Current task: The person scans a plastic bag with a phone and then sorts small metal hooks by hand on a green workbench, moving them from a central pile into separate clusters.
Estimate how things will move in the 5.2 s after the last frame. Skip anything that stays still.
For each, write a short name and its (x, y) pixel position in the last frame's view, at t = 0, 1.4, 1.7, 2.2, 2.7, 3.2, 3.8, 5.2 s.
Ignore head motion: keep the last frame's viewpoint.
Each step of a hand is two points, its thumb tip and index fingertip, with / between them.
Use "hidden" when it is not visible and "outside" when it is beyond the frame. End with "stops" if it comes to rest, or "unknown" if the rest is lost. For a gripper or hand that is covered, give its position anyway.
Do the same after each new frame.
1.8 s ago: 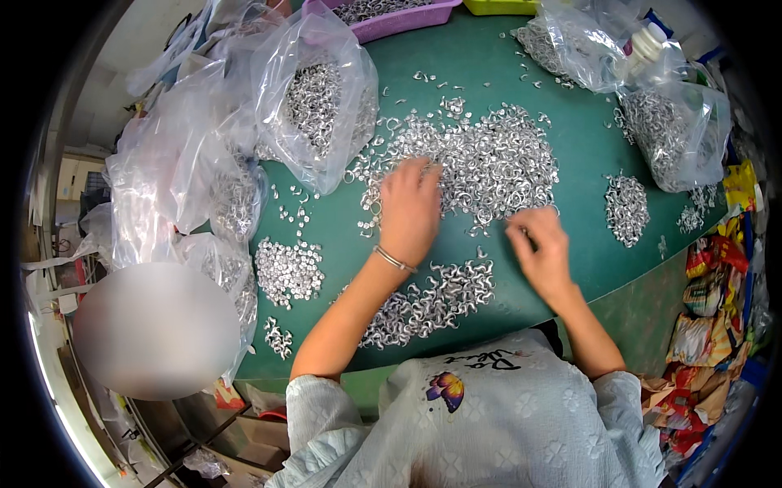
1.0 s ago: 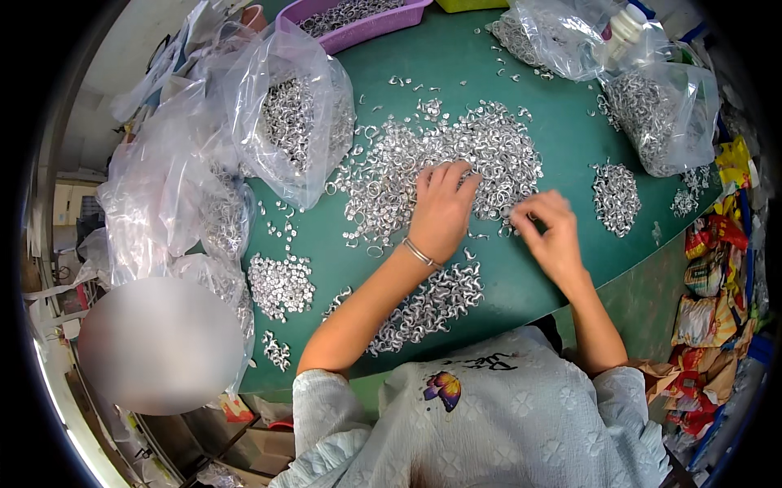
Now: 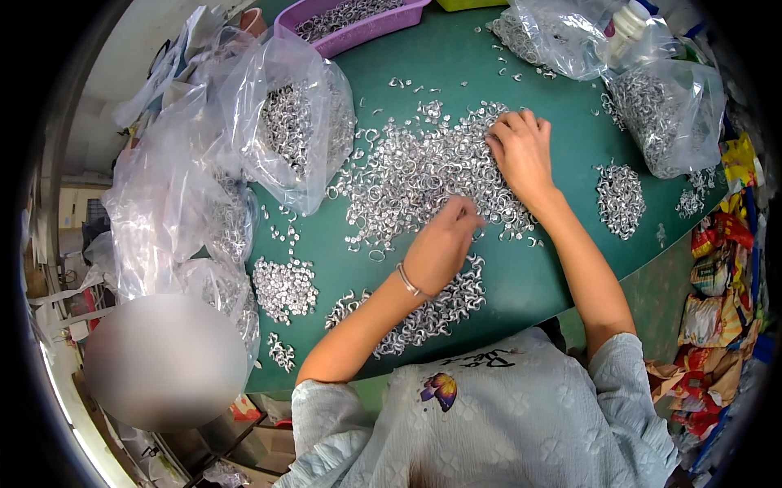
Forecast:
left hand: (468, 230)/(481, 220) (464, 302)/(483, 281) (481, 302)/(496, 281) (403, 247)/(394, 207) (410, 193)/(414, 167) (408, 156)/(409, 145) (388, 182)/(388, 174) (432, 249)/(446, 236)
right hand: (490, 137)/(492, 130) (492, 277)/(493, 273) (499, 234)/(492, 212) (494, 196)/(484, 185) (441, 213)/(425, 177) (470, 177)/(466, 163) (415, 173)/(402, 149) (431, 144)/(431, 137)

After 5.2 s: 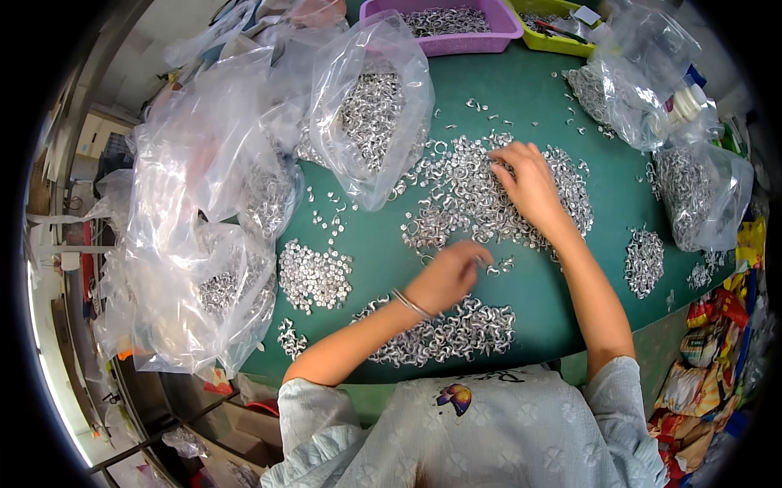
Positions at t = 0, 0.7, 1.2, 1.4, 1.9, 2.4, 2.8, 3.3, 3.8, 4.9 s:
left hand: (473, 270)/(489, 261) (441, 201)/(439, 192) (434, 201)/(443, 196) (471, 267)/(485, 258) (477, 304)/(504, 283) (469, 319)/(497, 293) (480, 325)/(509, 303) (456, 226)/(458, 198) (474, 196)/(476, 164) (501, 171)/(515, 161)
right hand: (494, 172)/(495, 165) (496, 191)/(500, 186) (505, 253)/(503, 240) (488, 231)/(479, 212) (530, 219)/(530, 212) (514, 293)/(511, 285) (535, 274)/(537, 262) (527, 237)/(526, 214) (537, 249)/(536, 223) (536, 202)/(533, 186)

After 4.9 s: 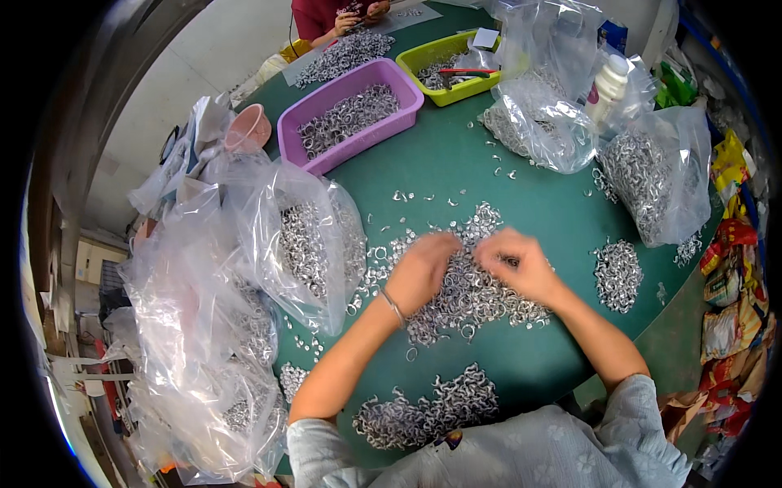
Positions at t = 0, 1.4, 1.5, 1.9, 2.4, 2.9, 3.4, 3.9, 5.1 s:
left hand: (443, 250)/(453, 235) (445, 273)/(431, 246) (445, 290)/(434, 260) (435, 294)/(439, 269) (460, 228)/(459, 222) (454, 303)/(457, 283) (445, 297)/(447, 280) (452, 303)/(449, 294) (443, 394)/(455, 367)
right hand: (483, 269)/(476, 254) (457, 285)/(455, 247) (457, 316)/(454, 273) (495, 298)/(495, 290) (487, 253)/(491, 247) (487, 316)/(491, 306) (492, 324)/(496, 319) (460, 299)/(449, 276) (481, 386)/(471, 368)

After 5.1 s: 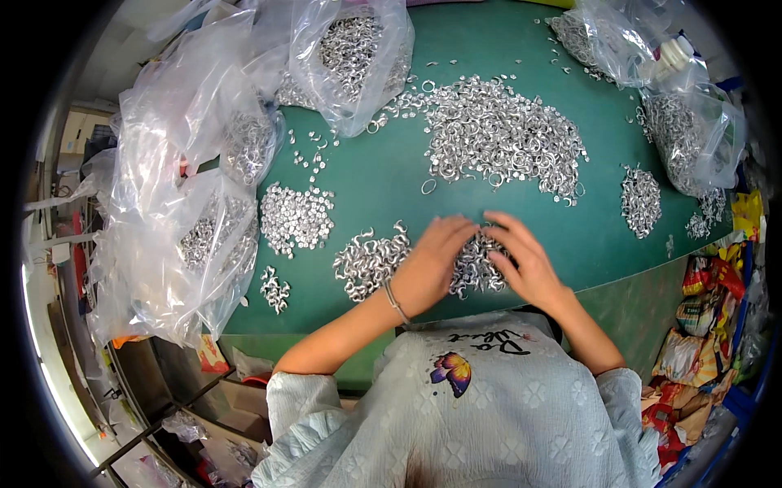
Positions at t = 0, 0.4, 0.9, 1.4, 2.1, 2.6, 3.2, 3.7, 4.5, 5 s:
handful of silver metal hooks: hidden hidden hidden hidden hidden hidden (478, 276) (474, 284) (464, 319) (478, 311)
left hand: (445, 256)/(470, 223) (434, 183)/(435, 165) (420, 176)/(427, 157) (378, 277)/(351, 249) (436, 296)/(403, 227) (445, 315)/(417, 266) (461, 274)/(513, 286) (466, 272)/(502, 272) (464, 292)/(482, 292) (479, 293)/(497, 295)
right hand: (490, 256)/(485, 231) (491, 201)/(491, 163) (507, 148)/(514, 112) (531, 161)/(539, 158) (468, 302)/(452, 224) (462, 290)/(447, 241) (476, 292)/(469, 265) (475, 302)/(467, 274) (463, 312)/(454, 302) (507, 235)/(509, 226)

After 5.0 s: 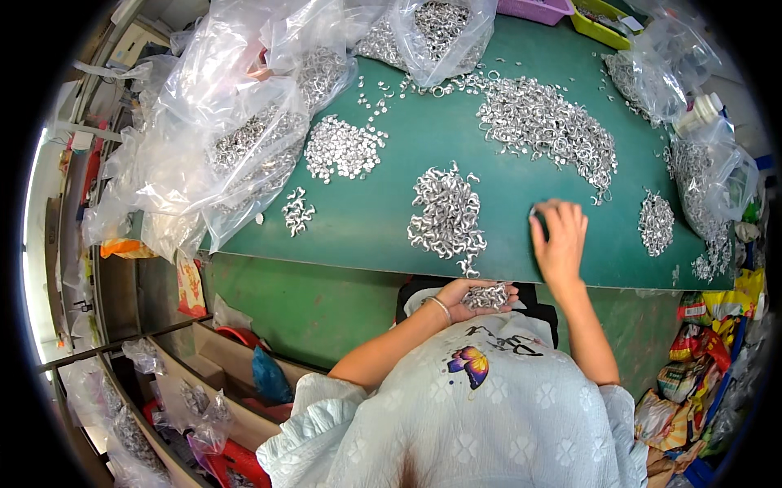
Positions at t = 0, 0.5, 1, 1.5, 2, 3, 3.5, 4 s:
handful of silver metal hooks: (486, 296) (474, 298) (468, 301) (482, 306) (500, 288) (708, 181) hidden hidden
left hand: (492, 278)/(508, 286) (474, 271)/(488, 276) (475, 277)/(484, 287) (490, 282)/(496, 293) (510, 255)/(518, 263) (732, 154)/(725, 156) (555, 187)/(566, 162) (481, 252)/(433, 191)
right hand: (535, 219)/(539, 209) (489, 301)/(478, 284) (516, 286)/(513, 275) (529, 296)/(514, 279) (537, 265)/(519, 274) (725, 210)/(734, 209) (679, 197)/(708, 191) (445, 190)/(434, 158)

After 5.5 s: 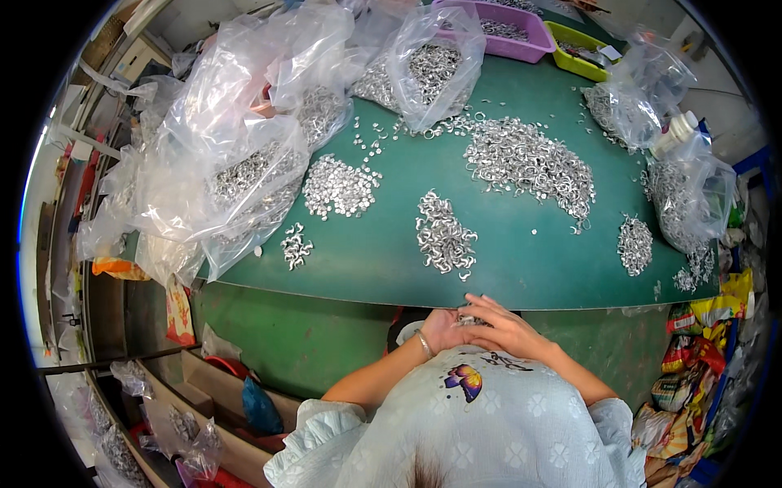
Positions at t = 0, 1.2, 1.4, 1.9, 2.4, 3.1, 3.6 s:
pile of curved silver metal hooks: (445, 234) (445, 234) (445, 234) (445, 234) (445, 234) (445, 234) (434, 247)
handful of silver metal hooks: (467, 318) (462, 325) (463, 325) (484, 312) (691, 197) hidden hidden
left hand: (458, 290)/(486, 295) (450, 294)/(474, 299) (461, 295)/(481, 299) (493, 292)/(510, 301) (696, 180)/(703, 188) (551, 271)/(565, 278) (439, 292)/(477, 305)
right hand: (475, 338)/(468, 322) (474, 344)/(464, 327) (479, 310)/(476, 292) (584, 269)/(587, 257) (566, 266)/(578, 253) (564, 269)/(574, 251) (418, 250)/(401, 219)

